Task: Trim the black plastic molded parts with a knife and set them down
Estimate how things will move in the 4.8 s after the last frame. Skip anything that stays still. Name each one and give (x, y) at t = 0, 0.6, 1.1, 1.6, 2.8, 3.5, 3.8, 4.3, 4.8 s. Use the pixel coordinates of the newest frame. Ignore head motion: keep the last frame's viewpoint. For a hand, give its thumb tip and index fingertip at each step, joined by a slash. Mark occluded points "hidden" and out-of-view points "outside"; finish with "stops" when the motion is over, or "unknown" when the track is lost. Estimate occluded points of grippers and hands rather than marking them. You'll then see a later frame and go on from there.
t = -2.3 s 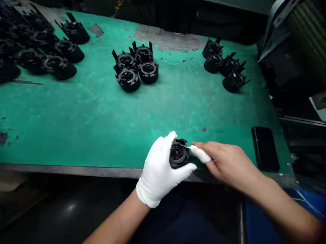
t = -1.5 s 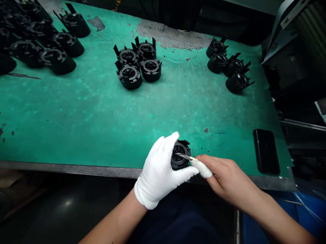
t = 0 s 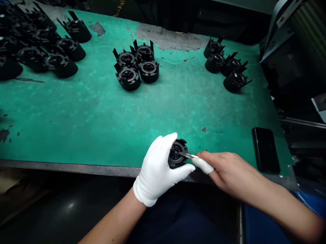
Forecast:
small trimming knife: (192, 157) (192, 161) (191, 154) (187, 152) (185, 163) (187, 153) (187, 160) (190, 157) (183, 153)
black plastic molded part: (177, 153) (176, 154) (173, 151) (170, 155) (171, 157) (170, 153) stops
left hand: (192, 166)/(178, 136) (190, 165)/(176, 136) (185, 165)/(164, 139) (180, 167)/(164, 133) (187, 168)/(169, 151) (182, 168)/(170, 133) (183, 169)/(172, 142) (185, 166)/(167, 147) (182, 163)/(168, 149)
right hand: (208, 166)/(198, 165) (208, 171)/(195, 171) (196, 164)/(186, 161) (204, 163)/(189, 152) (196, 180)/(177, 166) (202, 163)/(190, 154) (199, 171)/(185, 163) (200, 169)/(186, 159) (196, 161)/(186, 150)

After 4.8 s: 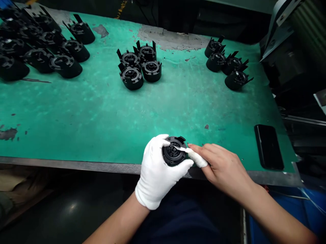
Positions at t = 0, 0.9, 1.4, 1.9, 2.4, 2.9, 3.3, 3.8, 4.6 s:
small trimming knife: (187, 150) (193, 156) (197, 154) (187, 149) (188, 146) (186, 159) (186, 159) (186, 157) (191, 151)
black plastic molded part: (174, 151) (176, 151) (176, 152) (169, 143) (172, 146) (172, 151) (171, 151) (172, 150) (175, 150)
left hand: (186, 159)/(172, 146) (190, 159)/(172, 146) (188, 161)/(175, 145) (176, 163)/(177, 129) (183, 162)/(173, 132) (187, 161)/(167, 137) (187, 163)/(169, 136) (187, 164)/(169, 135) (183, 160)/(176, 130)
right hand: (199, 158)/(189, 147) (204, 162)/(194, 153) (207, 162)/(198, 153) (202, 150)/(188, 146) (201, 152)/(191, 145) (200, 171)/(188, 169) (199, 169)/(188, 168) (199, 165)/(189, 167) (203, 154)/(191, 149)

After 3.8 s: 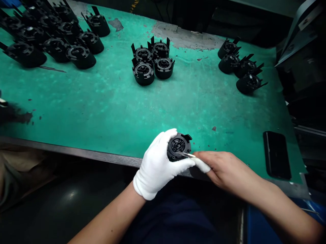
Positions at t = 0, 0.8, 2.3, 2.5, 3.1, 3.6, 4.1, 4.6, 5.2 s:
small trimming knife: (191, 156) (197, 150) (195, 143) (195, 141) (195, 156) (194, 154) (193, 166) (164, 191) (172, 183)
black plastic molded part: (179, 147) (182, 147) (186, 147) (187, 146) (184, 147) (185, 148) (176, 146) (176, 143) (175, 146)
left hand: (194, 162)/(177, 132) (188, 158)/(185, 127) (191, 151)/(183, 128) (192, 151)/(183, 128) (191, 160)/(191, 125) (189, 161)/(194, 126) (186, 155)/(168, 124) (187, 155)/(170, 129) (189, 161)/(170, 131)
right hand: (204, 165)/(194, 166) (209, 154)/(197, 148) (207, 151)/(198, 142) (207, 150)/(199, 141) (210, 166)/(192, 158) (210, 164)/(194, 154) (197, 177)/(191, 176) (170, 206)/(164, 212) (172, 183)/(165, 185)

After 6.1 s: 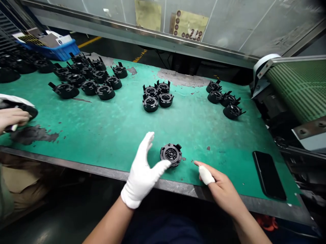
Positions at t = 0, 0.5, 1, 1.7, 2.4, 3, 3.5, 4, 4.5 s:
small trimming knife: (200, 167) (187, 163) (191, 156) (200, 200) (179, 195) (186, 203) (189, 196) (178, 193) (177, 190)
black plastic molded part: (171, 155) (173, 154) (174, 154) (174, 192) (174, 186) (173, 188) (171, 191) (170, 186) (169, 187)
left hand: (168, 161)/(151, 134) (181, 161)/(169, 136) (181, 163)/(172, 137) (173, 188)/(174, 177) (173, 192)/(171, 177) (170, 190)/(169, 177) (175, 199)/(172, 172) (174, 188)/(170, 173) (173, 191)/(172, 178)
right hand: (201, 173)/(194, 165) (200, 168)/(187, 160) (200, 159)/(191, 154) (200, 205)/(186, 202) (184, 197)/(180, 211) (181, 207)/(180, 185) (189, 198)/(176, 197) (183, 196)/(177, 214) (181, 192)/(175, 205)

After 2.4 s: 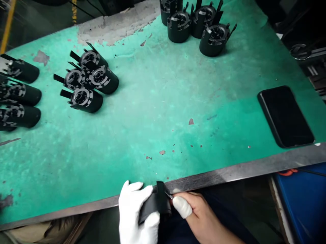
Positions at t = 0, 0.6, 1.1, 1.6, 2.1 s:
small trimming knife: (171, 197) (177, 212) (177, 204) (166, 201) (165, 196)
black plastic molded part: (154, 203) (154, 207) (143, 227) (149, 208) (149, 207)
left hand: (154, 212)/(149, 191) (149, 213)/(145, 195) (158, 223)/(133, 207) (158, 201)/(141, 194) (160, 200)/(147, 199)
right hand: (175, 200)/(177, 214) (171, 223)/(165, 192) (175, 214)/(164, 210) (171, 206)/(172, 224) (169, 199)/(167, 215)

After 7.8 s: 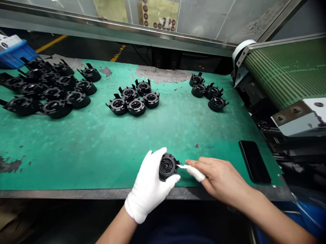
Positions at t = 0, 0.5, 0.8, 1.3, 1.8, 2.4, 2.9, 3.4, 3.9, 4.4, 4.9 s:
small trimming knife: (186, 167) (192, 148) (179, 162) (198, 138) (176, 160) (174, 157) (190, 157) (173, 175) (173, 175) (174, 172) (178, 176)
black plastic molded part: (168, 167) (164, 163) (157, 157) (157, 159) (155, 161) (156, 160) (154, 176) (159, 176) (159, 175) (160, 176) (157, 180)
left hand: (175, 174)/(166, 150) (162, 166)/(166, 147) (165, 168)/(153, 139) (162, 165)/(157, 140) (165, 173)/(151, 139) (166, 171)/(154, 142) (158, 189)/(158, 152) (173, 187)/(157, 156) (173, 183)/(158, 155) (172, 180)/(158, 157) (171, 203)/(159, 153)
right hand: (198, 172)/(185, 164) (202, 155)/(193, 148) (191, 168)/(180, 160) (205, 146)/(197, 140) (187, 164)/(177, 159) (188, 158)/(176, 153) (202, 169)/(188, 156) (189, 184)/(175, 174) (192, 184)/(176, 173) (191, 186)/(179, 170) (189, 183)/(177, 177)

